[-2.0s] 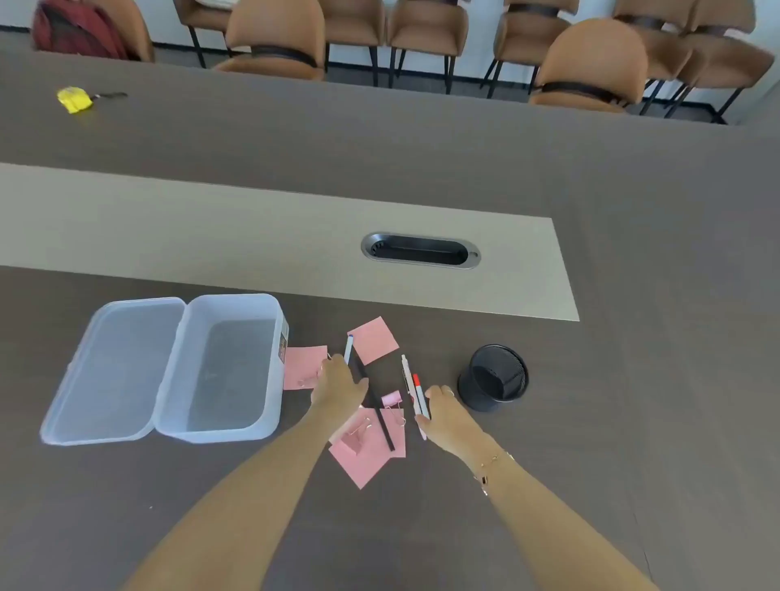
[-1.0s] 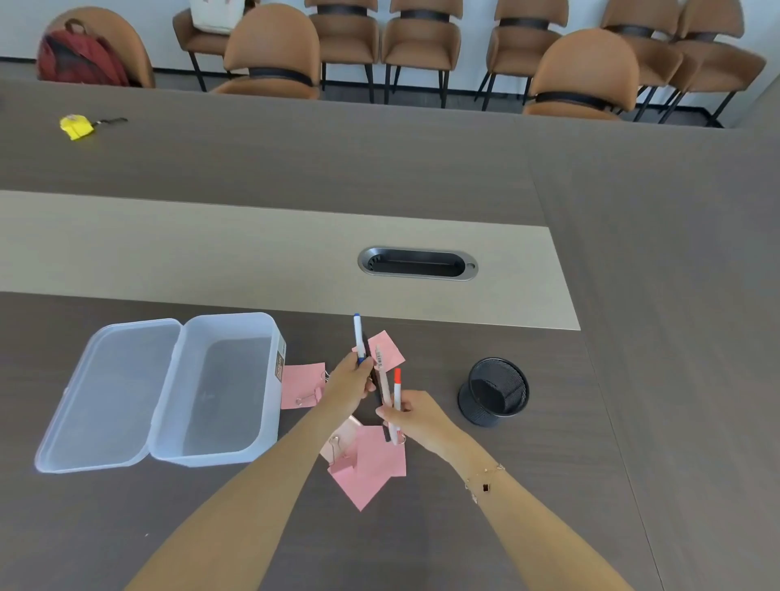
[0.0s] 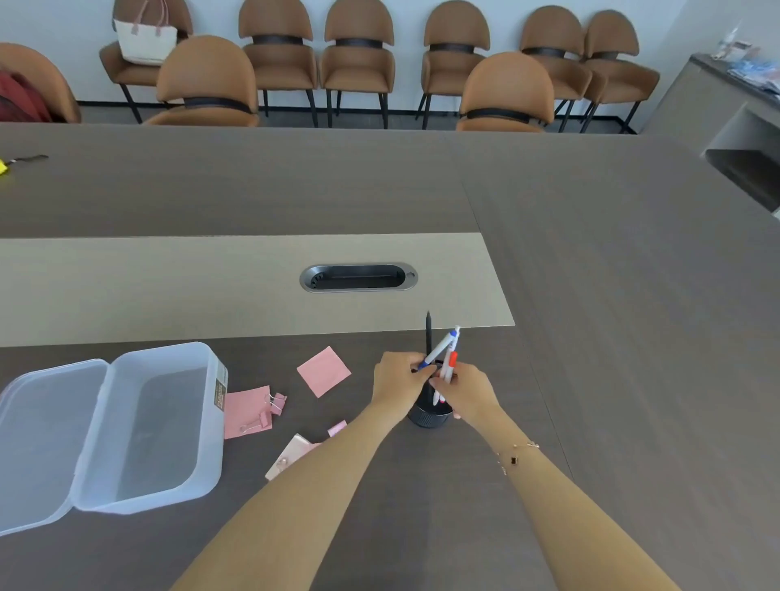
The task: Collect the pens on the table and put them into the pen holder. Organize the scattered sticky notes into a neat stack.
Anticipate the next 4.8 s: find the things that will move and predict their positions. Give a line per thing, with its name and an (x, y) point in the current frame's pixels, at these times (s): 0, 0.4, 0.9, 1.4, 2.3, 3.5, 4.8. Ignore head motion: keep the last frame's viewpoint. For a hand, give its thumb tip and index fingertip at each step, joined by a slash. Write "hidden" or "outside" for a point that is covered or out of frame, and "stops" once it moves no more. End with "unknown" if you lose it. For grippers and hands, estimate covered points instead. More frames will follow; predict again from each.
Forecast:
blue and white pen: (435, 352) (445, 374) (426, 401) stops
white pen and red-capped marker: (447, 368) (445, 373) (436, 395) stops
thin black pen: (429, 345) (442, 364) (441, 374) stops
pile of pink sticky notes: (294, 457) (294, 457) (294, 457) (299, 484) (296, 478) (291, 452) (232, 366)
pink binder clip: hidden hidden hidden (277, 484) (234, 445) (215, 445) (215, 445)
left hand: (434, 364)/(436, 371) (429, 383)/(430, 380) (386, 374)/(390, 352) (294, 485)/(256, 471) (253, 437)/(245, 458) (291, 447)/(285, 432) (251, 383)/(254, 379)
right hand: (437, 378)/(439, 390) (441, 389)/(441, 397) (450, 360)/(461, 344) (338, 458)/(355, 441) (319, 456)/(360, 434) (318, 440)/(320, 427) (321, 377)/(341, 365)

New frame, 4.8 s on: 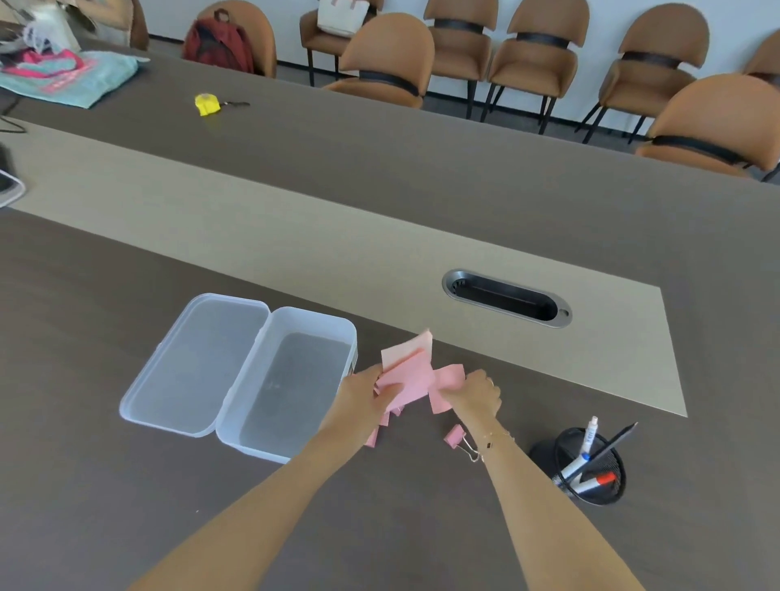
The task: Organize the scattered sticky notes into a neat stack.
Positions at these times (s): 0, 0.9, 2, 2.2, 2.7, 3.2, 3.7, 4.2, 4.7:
pile of pink sticky notes: (406, 372) (356, 341) (442, 398) (430, 420) (430, 430) (429, 433) (428, 432) (426, 437) (424, 441)
pink sticky note: (385, 414) (365, 404) hidden hidden hidden hidden hidden hidden hidden
left hand: (393, 382)/(396, 378) (350, 347)/(340, 359) (437, 418)/(429, 393) (416, 418)/(409, 417) (423, 440)/(414, 395) (419, 431)/(416, 429) (424, 440)/(425, 417) (421, 439)/(425, 407) (416, 437)/(414, 412)
right hand: (444, 392)/(466, 386) (378, 389)/(378, 386) (448, 402)/(449, 389) (431, 426)/(429, 424) (447, 438)/(442, 423) (450, 440)/(442, 423) (446, 446)/(443, 433) (440, 450)/(438, 437) (442, 451)/(441, 447)

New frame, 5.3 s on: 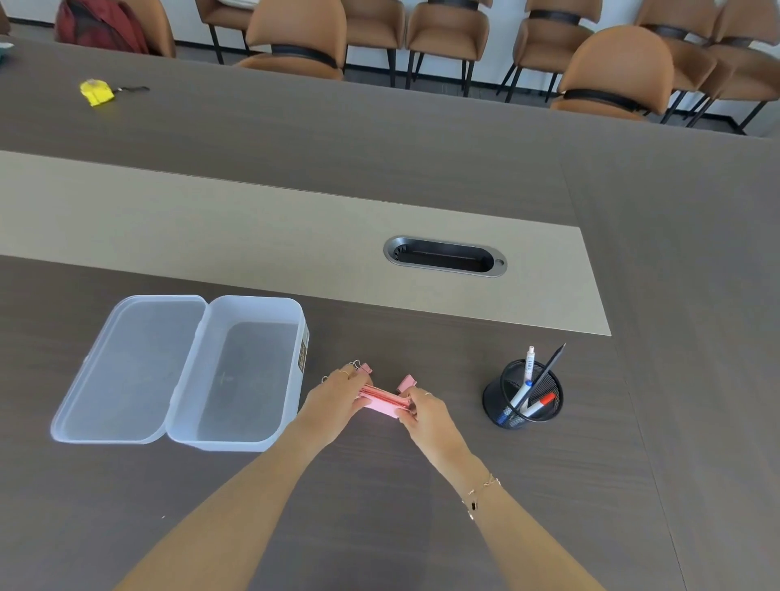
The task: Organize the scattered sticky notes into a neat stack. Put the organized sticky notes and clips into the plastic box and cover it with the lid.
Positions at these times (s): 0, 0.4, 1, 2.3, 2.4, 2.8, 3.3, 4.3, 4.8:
pile of pink sticky notes: (385, 401) (387, 395) (338, 311) (275, 340) stops
pink binder clip: (316, 411) (316, 411) (316, 411) hidden hidden hidden hidden (265, 433) (278, 428)
pink binder clip: (407, 384) (407, 384) (407, 384) (408, 392) (406, 392) hidden hidden (306, 405) (310, 399)
pink binder clip: hidden hidden (334, 387) hidden hidden (348, 389) (355, 398) (287, 422) (302, 419)
pink binder clip: (363, 369) (363, 369) (363, 369) (363, 369) (363, 369) (363, 369) (372, 372) (301, 375) (267, 376)
left hand: (369, 395)/(373, 370) (368, 390)/(371, 372) (316, 306)/(317, 307) (354, 350)/(357, 349) (349, 379)/(347, 365) (335, 394)/(324, 379) (345, 392)/(339, 377) (230, 417)/(231, 431) (225, 371)/(248, 374)
right hand: (403, 405)/(401, 400) (403, 397)/(399, 392) (361, 320)/(358, 314) (400, 388)/(402, 378) (405, 386)/(401, 382) (380, 372)/(378, 369) (367, 369)/(374, 375) (273, 386)/(271, 393) (267, 370)/(256, 366)

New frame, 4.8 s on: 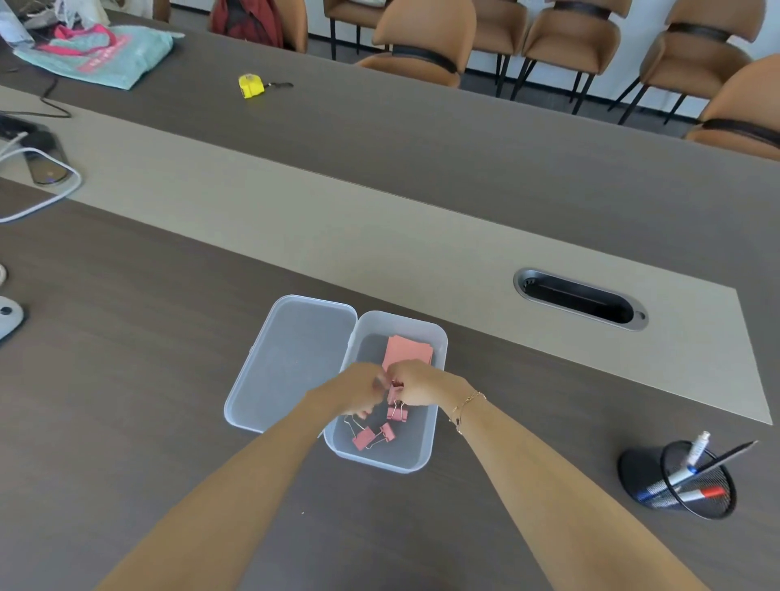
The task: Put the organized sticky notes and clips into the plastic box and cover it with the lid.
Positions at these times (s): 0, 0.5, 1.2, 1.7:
pink binder clip: (395, 392) (414, 400) (414, 400) hidden
translucent plastic box lid: (291, 362) (311, 374) (358, 375) (443, 417)
left hand: (371, 386)/(389, 392) (291, 359)/(276, 342) (344, 300)/(332, 335) (479, 413)/(452, 360)
right hand: (404, 390)/(389, 382) (447, 395)/(440, 355) (496, 414)/(476, 429) (483, 419)/(492, 418)

